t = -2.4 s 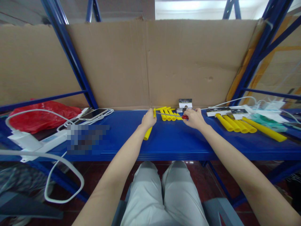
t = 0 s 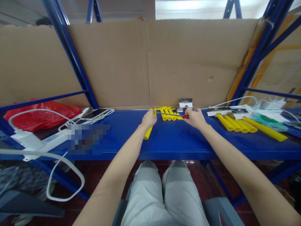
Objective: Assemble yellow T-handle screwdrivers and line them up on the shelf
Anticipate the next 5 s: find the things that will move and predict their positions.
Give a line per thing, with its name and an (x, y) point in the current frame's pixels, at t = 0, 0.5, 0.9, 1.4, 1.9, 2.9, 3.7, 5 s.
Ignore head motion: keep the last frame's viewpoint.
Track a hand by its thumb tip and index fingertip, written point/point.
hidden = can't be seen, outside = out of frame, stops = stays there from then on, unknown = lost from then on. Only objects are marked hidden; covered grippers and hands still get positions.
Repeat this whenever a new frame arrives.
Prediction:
red-handled screwdriver: (182, 116) (183, 117) (183, 117) (183, 118) (183, 118) (183, 117) (183, 118) (181, 123)
right hand: (185, 117)/(185, 115) (185, 118)/(185, 117) (184, 119)/(184, 118) (184, 119)/(184, 120) (184, 120)/(184, 119) (185, 118)/(185, 117) (185, 119)/(185, 118) (179, 126)/(182, 122)

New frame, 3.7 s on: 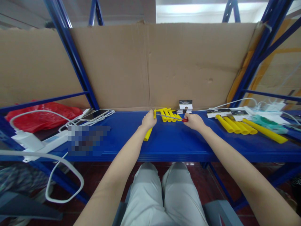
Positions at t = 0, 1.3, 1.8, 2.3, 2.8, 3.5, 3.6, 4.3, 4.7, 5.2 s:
red-handled screwdriver: (182, 119) (181, 124) (180, 126) (180, 123) stops
small screw: hidden hidden hidden hidden (157, 113) (157, 113) (157, 113) (182, 111) (186, 114) (184, 117)
right hand: (185, 120)/(185, 119) (179, 127)/(182, 124) (178, 125)/(181, 125) (171, 120)/(171, 120) (158, 114)/(156, 115) (158, 114)/(157, 115) (158, 114)/(157, 115) (183, 113)/(181, 114) (185, 116)/(184, 117) (184, 118)/(183, 120)

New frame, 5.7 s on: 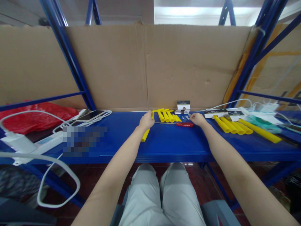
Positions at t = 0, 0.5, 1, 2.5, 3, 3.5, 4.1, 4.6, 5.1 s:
yellow T-shaped handle: (148, 128) (148, 127) (177, 119) (149, 120) (149, 121) (149, 118) (150, 117) stops
thin metal blade: (192, 118) (192, 118) (192, 118) hidden hidden hidden hidden (171, 116) (171, 116)
left hand: (152, 119)/(153, 116) (152, 118)/(152, 114) (180, 111)/(182, 110) (159, 114)/(163, 109) (159, 115)/(163, 110) (159, 115)/(164, 113) (158, 117)/(164, 117) (161, 117)/(167, 118) (161, 117)/(167, 117)
right hand: (191, 119)/(190, 120) (191, 118)/(189, 119) (191, 109)/(189, 114) (186, 114)/(185, 122) (184, 115)/(183, 121) (185, 114)/(183, 120) (183, 116)/(183, 120) (171, 116)/(171, 119) (169, 117)/(171, 119)

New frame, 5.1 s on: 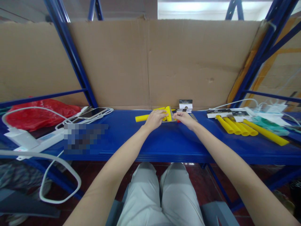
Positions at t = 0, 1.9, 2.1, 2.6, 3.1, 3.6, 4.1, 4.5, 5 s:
thin metal blade: (173, 116) hidden (193, 117) stops
left hand: (162, 116)/(168, 116) (162, 115)/(166, 115) (162, 115)/(166, 114) (161, 115)/(165, 113) (161, 117)/(165, 115) (166, 120)/(170, 119) (167, 121)/(170, 119) (167, 120)/(170, 118) (165, 117)/(167, 117)

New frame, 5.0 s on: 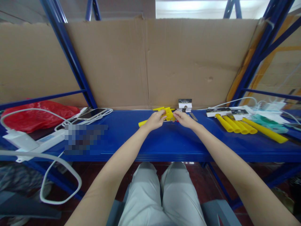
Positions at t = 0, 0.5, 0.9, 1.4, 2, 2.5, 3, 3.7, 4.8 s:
yellow T-shaped handle: (156, 119) (157, 118) (153, 117) (152, 116) (152, 119) (154, 119) (163, 113) (163, 99) (151, 112)
small yellow clamp plate: (170, 114) (173, 117) (178, 111) (180, 114) stops
left hand: (165, 116)/(166, 116) (166, 115)/(166, 116) (162, 113)/(163, 112) (158, 113)/(159, 110) (162, 118)/(163, 114) (161, 117)/(162, 112) (162, 116)/(163, 109) (158, 107)/(157, 103) (153, 112)/(151, 109)
right hand: (172, 114)/(171, 118) (171, 115)/(171, 116) (181, 112)/(179, 110) (183, 114)/(181, 113) (179, 114)/(179, 115) (165, 111)/(166, 115) (174, 105)/(174, 108) (186, 97)/(184, 101) (181, 102)/(180, 104)

